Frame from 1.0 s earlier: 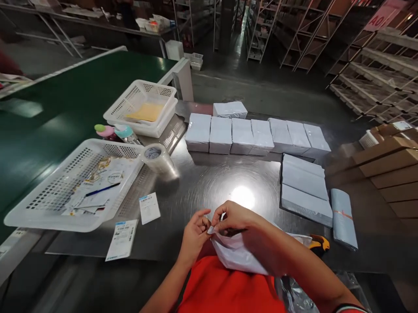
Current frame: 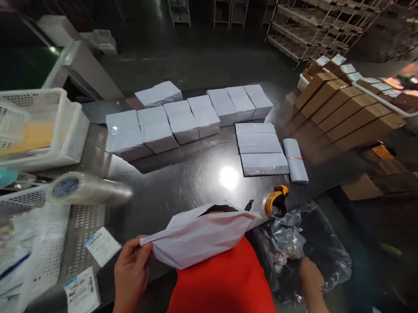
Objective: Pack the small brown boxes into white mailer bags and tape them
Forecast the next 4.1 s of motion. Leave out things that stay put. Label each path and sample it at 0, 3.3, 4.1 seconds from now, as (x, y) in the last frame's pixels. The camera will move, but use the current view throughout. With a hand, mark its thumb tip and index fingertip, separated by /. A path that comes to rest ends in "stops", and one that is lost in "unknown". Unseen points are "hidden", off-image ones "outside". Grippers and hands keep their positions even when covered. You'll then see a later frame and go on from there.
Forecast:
white mailer bag with a box inside: (201, 235) (196, 200) (200, 197)
yellow tape dispenser: (277, 203) (277, 203) (284, 192)
left hand: (151, 241)/(144, 241) (202, 175)/(198, 165) (206, 170)/(201, 159)

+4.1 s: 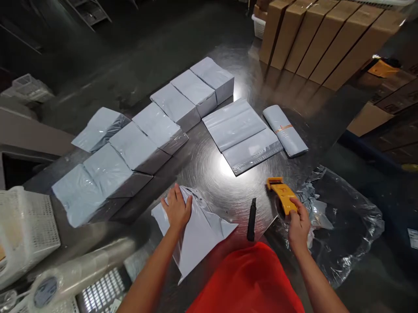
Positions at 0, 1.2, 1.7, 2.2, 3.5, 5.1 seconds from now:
white mailer bag with a box inside: (193, 231) (196, 231) (187, 221) (185, 228) (177, 237) hidden
yellow tape dispenser: (283, 197) (225, 205) (227, 201) (237, 220) (199, 203) (254, 232)
left hand: (188, 195)/(178, 185) (208, 215)/(205, 200) (217, 238)/(218, 231) (204, 197)/(200, 193) (216, 243)/(215, 237) unknown
right hand: (287, 206)/(286, 196) (224, 198)/(220, 194) (225, 193)/(222, 191) (243, 217)/(238, 210) (199, 196)/(196, 193) (261, 223)/(259, 212)

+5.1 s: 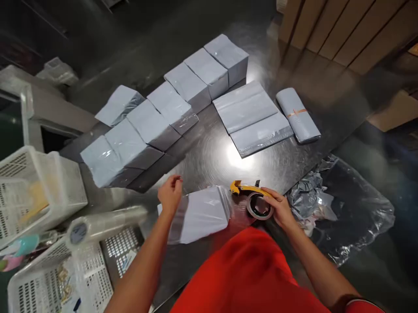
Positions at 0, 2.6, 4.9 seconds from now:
yellow tape dispenser: (255, 200) (174, 186) (210, 196)
right hand: (263, 196)/(262, 189) (192, 176)/(193, 189) (214, 188)/(210, 187)

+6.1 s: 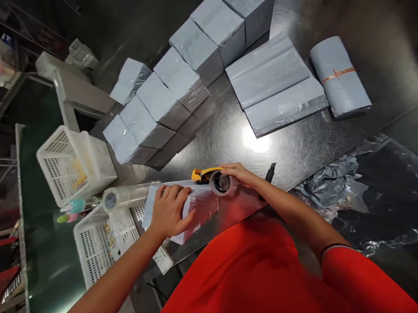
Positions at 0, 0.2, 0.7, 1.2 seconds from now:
white mailer bag with a box inside: (182, 210) (186, 202) (187, 189) (187, 192)
yellow tape dispenser: (238, 194) (241, 196) (233, 184) (236, 202)
left hand: (194, 205)/(191, 190) (192, 189)/(186, 178) (177, 167)/(182, 164) (177, 167)/(181, 161)

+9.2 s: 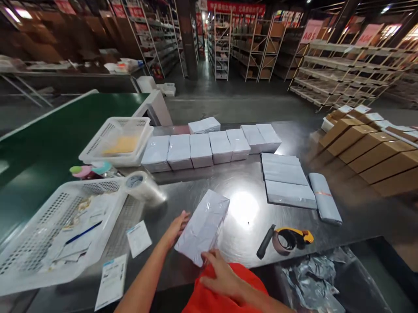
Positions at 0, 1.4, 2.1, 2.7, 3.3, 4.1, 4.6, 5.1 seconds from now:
black utility knife: (266, 242) (208, 219) (254, 223) (250, 233) stops
left hand: (190, 211)/(193, 214) (204, 239)/(194, 215) (204, 231)/(202, 217) (204, 236)/(209, 229) (208, 228)/(210, 230) (206, 232)/(206, 236) (194, 239)/(197, 233) (203, 239)/(203, 241)
right hand: (202, 282)/(201, 256) (214, 228)/(205, 214) (258, 238)/(258, 222) (208, 213)/(211, 200) (209, 214)/(211, 201) (207, 215)/(210, 201) (208, 214)/(211, 200) (207, 219)/(212, 201)

